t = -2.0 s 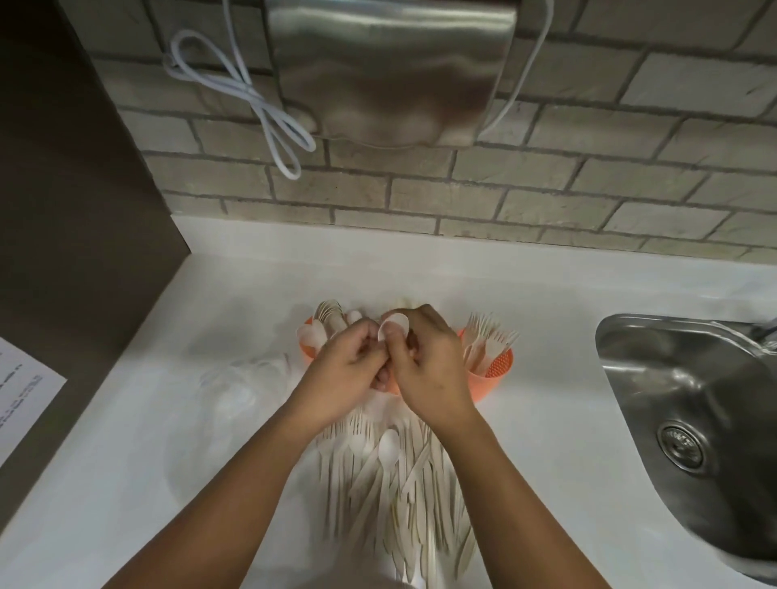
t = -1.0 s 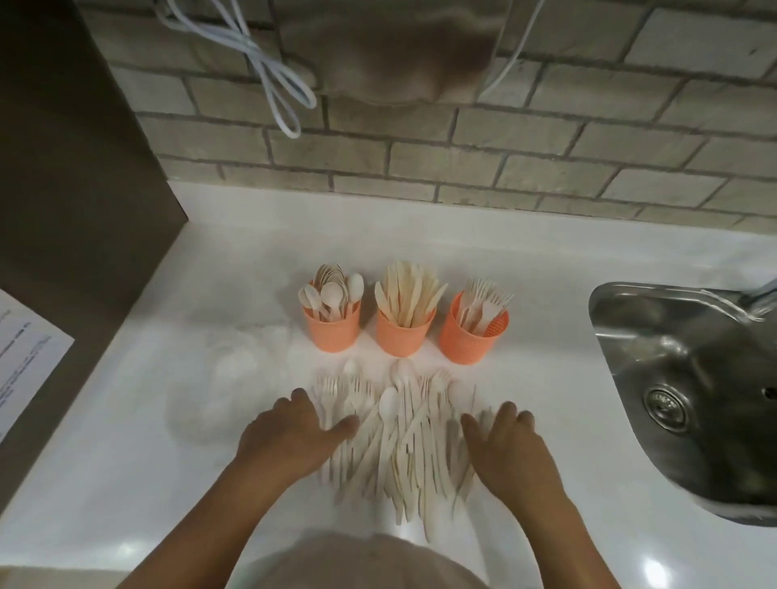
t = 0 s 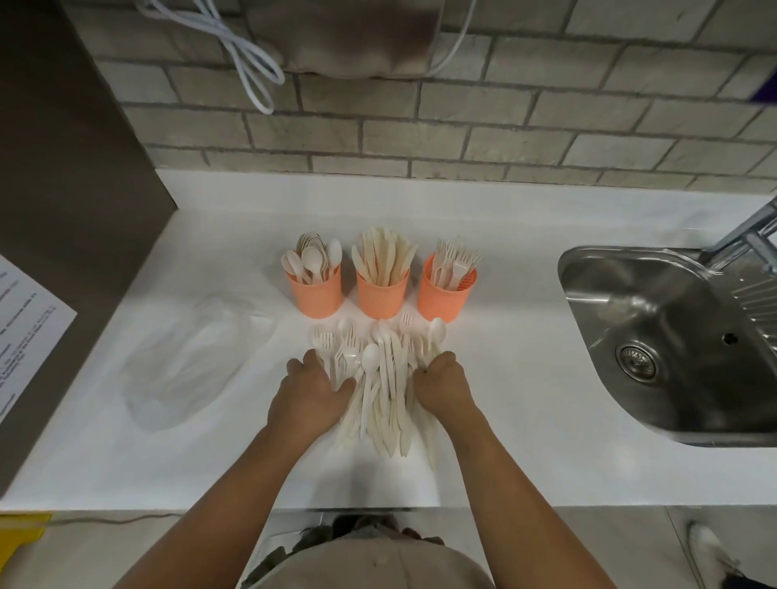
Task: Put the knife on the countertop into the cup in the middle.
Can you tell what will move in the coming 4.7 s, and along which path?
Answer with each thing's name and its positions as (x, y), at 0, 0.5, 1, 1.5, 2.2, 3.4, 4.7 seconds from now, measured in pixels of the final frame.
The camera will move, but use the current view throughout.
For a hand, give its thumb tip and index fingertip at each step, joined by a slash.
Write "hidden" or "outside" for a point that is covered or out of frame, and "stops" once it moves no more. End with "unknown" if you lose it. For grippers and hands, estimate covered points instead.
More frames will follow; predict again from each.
white spoon: hidden hidden (400, 335) (324, 261) hidden (323, 260) (323, 260)
small bunch of cutlery: (430, 346) (434, 350) (409, 366) (439, 344) (414, 322) (376, 285) (367, 286)
left hand: (353, 377)/(314, 359) (384, 340)/(371, 314) (382, 310)/(391, 296) (298, 235)/(297, 224) (352, 248)/(355, 225) (382, 268)/(396, 280) (380, 284)/(394, 286)
right hand: (423, 371)/(434, 371) (424, 369)/(428, 374) (388, 370)/(396, 386) (419, 354)/(431, 372) (397, 323)/(397, 349) (389, 309)/(367, 320) (416, 254)/(409, 245)

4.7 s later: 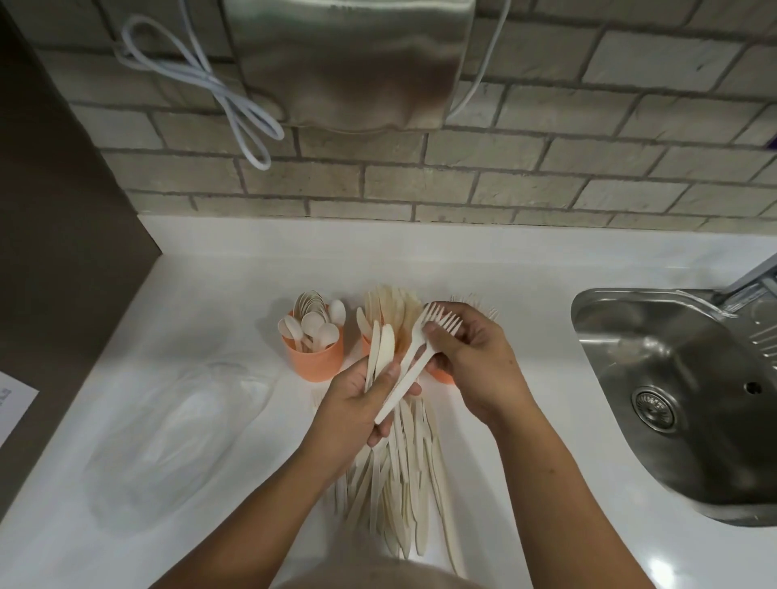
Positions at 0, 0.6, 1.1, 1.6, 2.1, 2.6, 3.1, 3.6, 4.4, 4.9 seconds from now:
small bunch of cutlery: (378, 364) (373, 372) (365, 370) (365, 346) (397, 308) (396, 304) (393, 302) (378, 292) (387, 316) hidden
pair of white forks: (415, 355) (474, 319) (464, 330) hidden hidden hidden hidden hidden hidden hidden
left hand: (393, 363)/(408, 362) (387, 352)/(411, 350) (400, 409)/(394, 410) (377, 349)/(391, 353) (392, 307)/(392, 315) (397, 302)/(389, 301) (397, 299)/(394, 302) (384, 284)/(380, 259) (384, 302)/(382, 290) (357, 393)/(348, 386)
right hand: (432, 327)/(425, 317) (492, 311)/(481, 299) (365, 350)/(359, 362) (370, 300)/(380, 323) (400, 277)/(402, 291) (400, 293)/(402, 285) (405, 289)/(411, 272) (402, 297)/(417, 305) (412, 315)/(400, 307) (439, 379)/(446, 374)

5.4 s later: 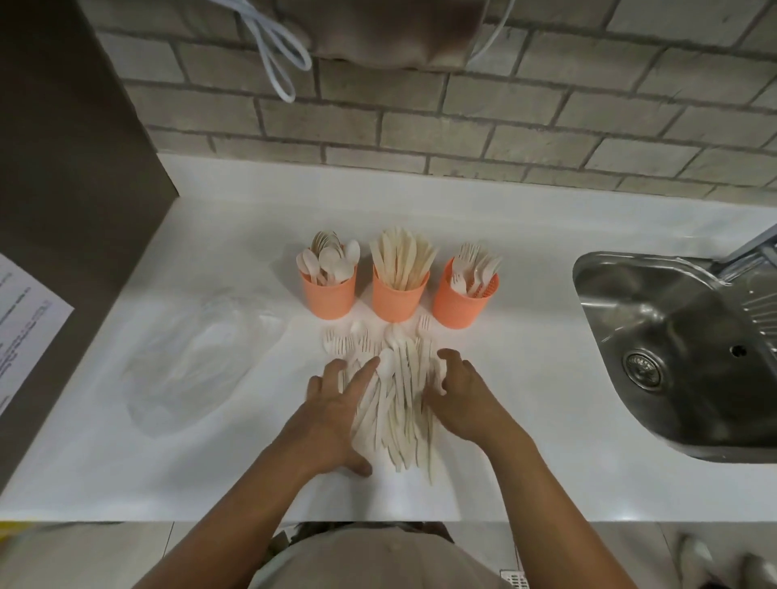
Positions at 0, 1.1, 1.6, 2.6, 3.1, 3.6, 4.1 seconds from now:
bunch of knives and forks: hidden (415, 376) (444, 342) (463, 335) (465, 345) (465, 341) (472, 318)
white fork: hidden hidden hidden (445, 280) (445, 303) (480, 223) (489, 252)
white spoon: hidden hidden hidden (476, 306) (470, 313) (470, 313) (476, 290)
left hand: (377, 470)/(373, 354) (380, 452)/(374, 364) (376, 404)/(363, 343) (398, 291)/(417, 296) (463, 259)/(448, 277) (472, 174)/(469, 178) (467, 261)/(509, 252)
right hand: (429, 389)/(439, 356) (409, 373)/(420, 371) (440, 338)/(436, 332) (417, 337)/(434, 359) (423, 364)/(453, 380) (431, 352)/(462, 369) (441, 331)/(465, 338)

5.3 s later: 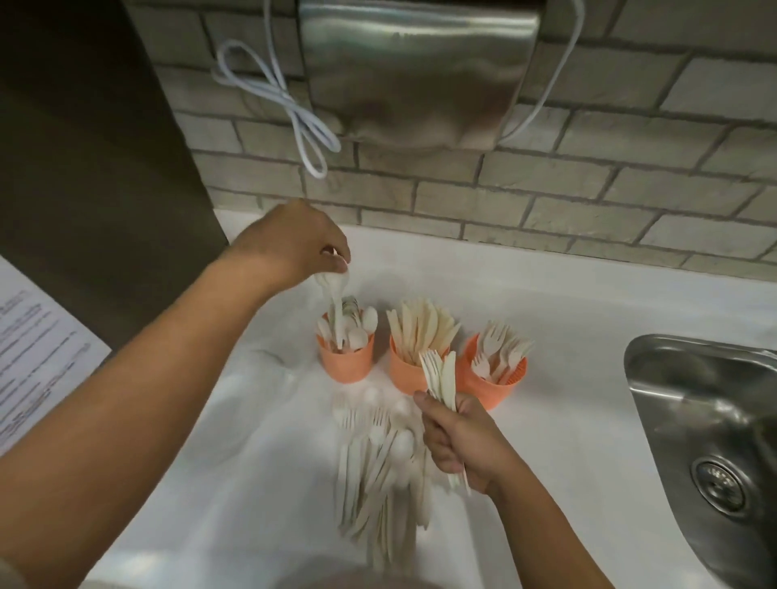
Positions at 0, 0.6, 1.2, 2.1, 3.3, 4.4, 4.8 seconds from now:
bunch of knives and forks: (444, 401) (438, 370) (470, 399) (503, 407) (526, 412) (522, 404) (513, 414)
white fork: (431, 370) (430, 335) (455, 358) (509, 320) (494, 343) hidden hidden
white fork: hidden hidden hidden (495, 374) (525, 372) (513, 365) (512, 298)
left hand: (345, 263)/(347, 256) (433, 338)/(443, 309) (454, 346)/(456, 326) (527, 283)/(532, 277) (488, 329)/(492, 320) (528, 342)/(516, 335) (509, 255)/(502, 258)
right hand: (416, 399)/(441, 424) (407, 384)/(419, 409) (447, 371)/(430, 387) (478, 390)/(458, 403) (497, 391)/(485, 400) (495, 389)/(482, 400) (481, 401)/(474, 414)

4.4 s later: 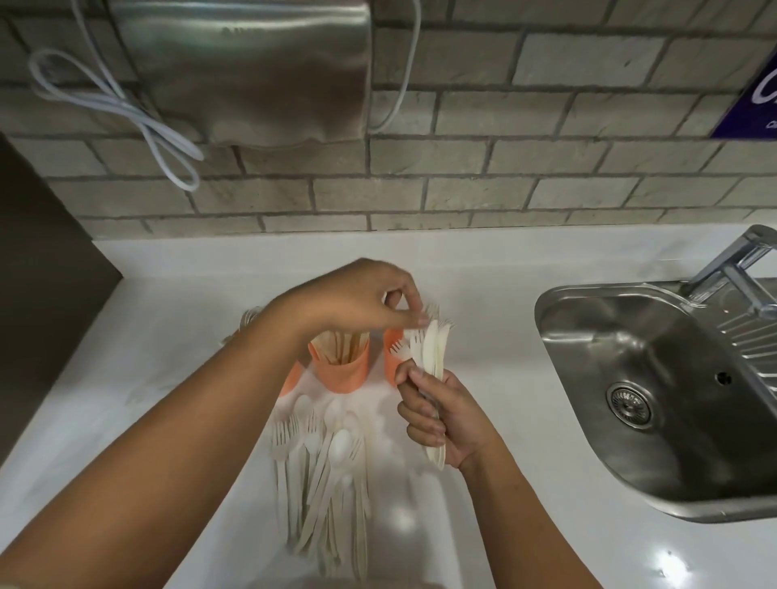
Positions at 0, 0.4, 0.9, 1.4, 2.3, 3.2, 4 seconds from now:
bunch of knives and forks: (431, 379) (428, 389) (415, 388) (313, 362) (285, 353) (342, 332) (342, 336)
white fork: (416, 344) (404, 281) (423, 320) hidden hidden hidden hidden
left hand: (427, 319)/(417, 315) (395, 239)/(390, 243) (422, 296)/(413, 272) (322, 309)/(327, 337) (298, 349)/(313, 349) (349, 315)/(342, 284) (349, 296)/(346, 292)
right hand: (404, 371)/(395, 384) (397, 385)/(392, 398) (381, 388)/(393, 413) (290, 419)/(313, 437) (316, 370)/(284, 392) (388, 421)/(365, 416) (395, 433)/(376, 428)

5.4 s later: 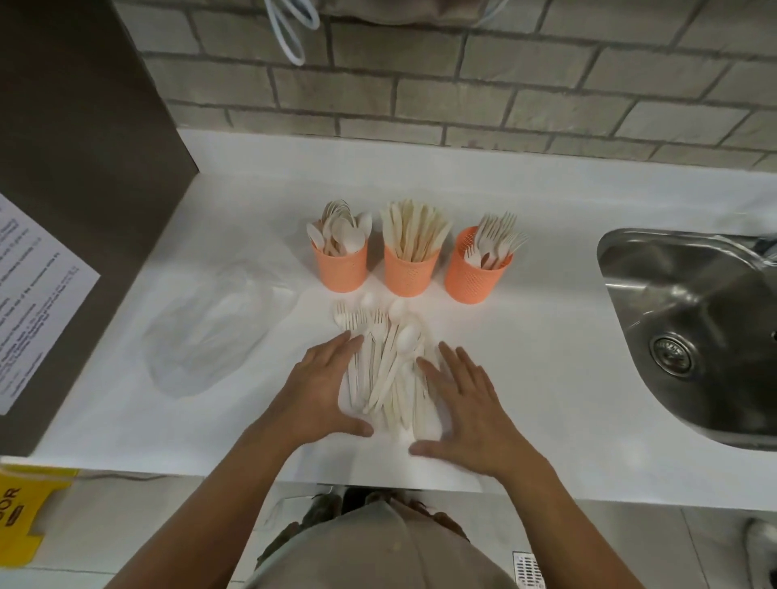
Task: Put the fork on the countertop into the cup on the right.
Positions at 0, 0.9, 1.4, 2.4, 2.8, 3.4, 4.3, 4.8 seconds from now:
bunch of spoons and other cutlery: hidden (405, 344) (422, 348) (437, 293) (430, 296) (446, 318) (386, 301) (379, 295)
left hand: (379, 431)/(359, 332) (369, 370)/(349, 341) (363, 365)/(345, 337) (391, 310)/(413, 323) (382, 196)/(398, 185) (469, 247)/(475, 235) (416, 280)/(414, 299) (413, 281)/(423, 288)
right hand: (410, 443)/(424, 356) (387, 351)/(415, 340) (408, 347)/(423, 343) (401, 331)/(397, 321) (413, 352)/(409, 343) (405, 331)/(415, 343) (444, 267)/(439, 261) (504, 217)/(497, 201)

